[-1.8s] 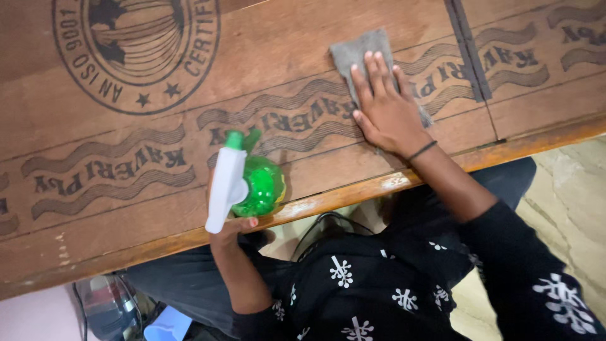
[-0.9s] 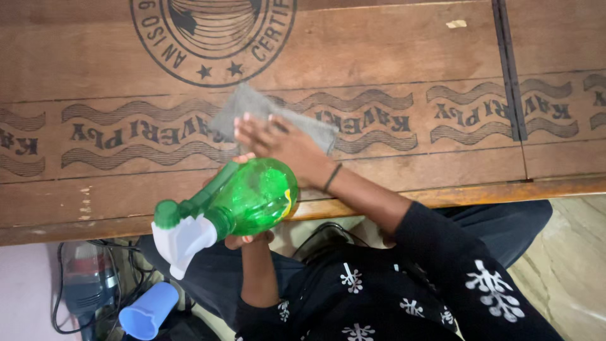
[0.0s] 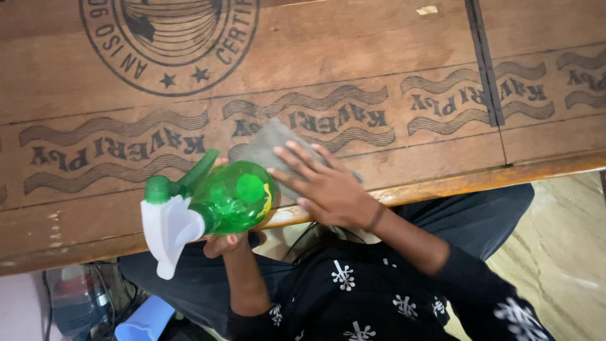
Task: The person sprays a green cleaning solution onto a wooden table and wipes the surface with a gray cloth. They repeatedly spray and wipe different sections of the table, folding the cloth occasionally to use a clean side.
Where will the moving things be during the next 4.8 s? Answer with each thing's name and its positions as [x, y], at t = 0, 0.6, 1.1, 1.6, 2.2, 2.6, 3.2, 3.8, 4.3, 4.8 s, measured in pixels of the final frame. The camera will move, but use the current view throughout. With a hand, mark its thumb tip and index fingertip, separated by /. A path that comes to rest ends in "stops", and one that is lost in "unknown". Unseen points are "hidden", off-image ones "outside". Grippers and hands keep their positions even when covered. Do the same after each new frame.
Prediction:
green spray bottle: [218, 202] [244, 191] [250, 188] [248, 183] [249, 183] [250, 184] [250, 185] [247, 169] [247, 172] [240, 184]
gray cloth: [287, 163] [314, 55] [331, 69] [342, 127] [338, 127] [331, 89] [320, 59] [341, 100] [362, 119] [357, 81]
left hand: [237, 233]/[211, 174] [240, 223]/[220, 166] [253, 217]/[233, 157] [250, 215]/[230, 156] [251, 216]/[231, 160] [254, 215]/[233, 160] [253, 214]/[231, 160] [252, 210]/[215, 156] [256, 213]/[224, 157] [242, 222]/[213, 172]
right hand: [298, 203]/[274, 166] [317, 87]/[302, 48] [323, 109]/[318, 68] [338, 171]/[331, 130] [327, 154]/[320, 111] [316, 108]/[315, 65] [308, 63]/[313, 25] [324, 136]/[327, 87] [349, 156]/[352, 108] [344, 111]/[348, 63]

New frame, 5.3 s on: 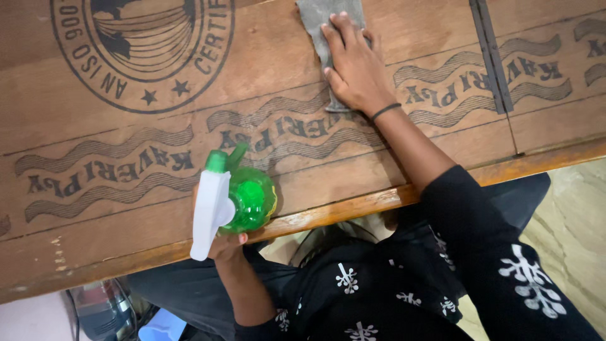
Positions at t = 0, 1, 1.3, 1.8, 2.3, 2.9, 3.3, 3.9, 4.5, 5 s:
green spray bottle: [237, 200] [237, 191] [253, 178] [421, 93] [440, 89] [441, 93] [440, 94] [444, 97] [445, 112] [444, 115]
gray cloth: [336, 45] [306, 143] [315, 146] [305, 140] [294, 162] [307, 158] [228, 179] [302, 102] [327, 169] [335, 133]
left hand: [242, 237]/[212, 185] [247, 230]/[214, 171] [274, 215]/[222, 161] [308, 146]/[345, 118] [295, 204]/[304, 156] [315, 192]/[331, 149] [247, 206]/[236, 161] [321, 135]/[324, 90] [335, 213]/[352, 166] [343, 163]/[367, 120]
right hand: [325, 73]/[327, 26] [312, 157]/[298, 154] [312, 232]/[264, 156] [398, 144]/[448, 67] [410, 137]/[467, 67] [414, 141]/[471, 71] [413, 142]/[471, 71] [414, 143]/[470, 65] [457, 131]/[461, 63] [438, 146]/[449, 79]

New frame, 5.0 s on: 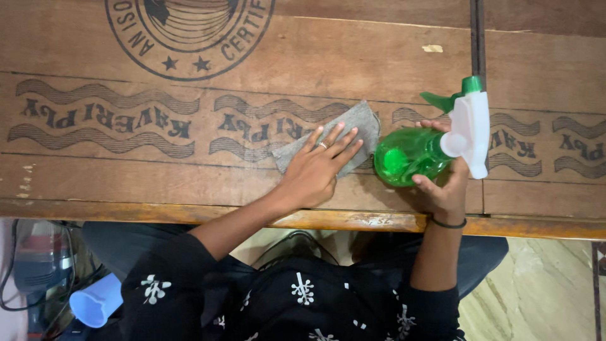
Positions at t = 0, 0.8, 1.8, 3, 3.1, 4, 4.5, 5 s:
gray cloth: [329, 144] [180, 88] [183, 157] [269, 175] [214, 164] [327, 167] [171, 161] [94, 115]
left hand: [329, 173]/[360, 141] [202, 113]/[194, 70] [200, 192]/[201, 150] [274, 215]/[289, 180] [229, 206]/[232, 165] [325, 209]/[354, 172] [193, 197]/[185, 159] [135, 137]/[109, 96]
right hand: [412, 177]/[436, 123] [414, 177]/[437, 129] [420, 177]/[442, 130] [417, 179]/[438, 127] [418, 179]/[435, 129] [419, 181]/[438, 128] [424, 175]/[446, 127] [417, 174]/[439, 128]

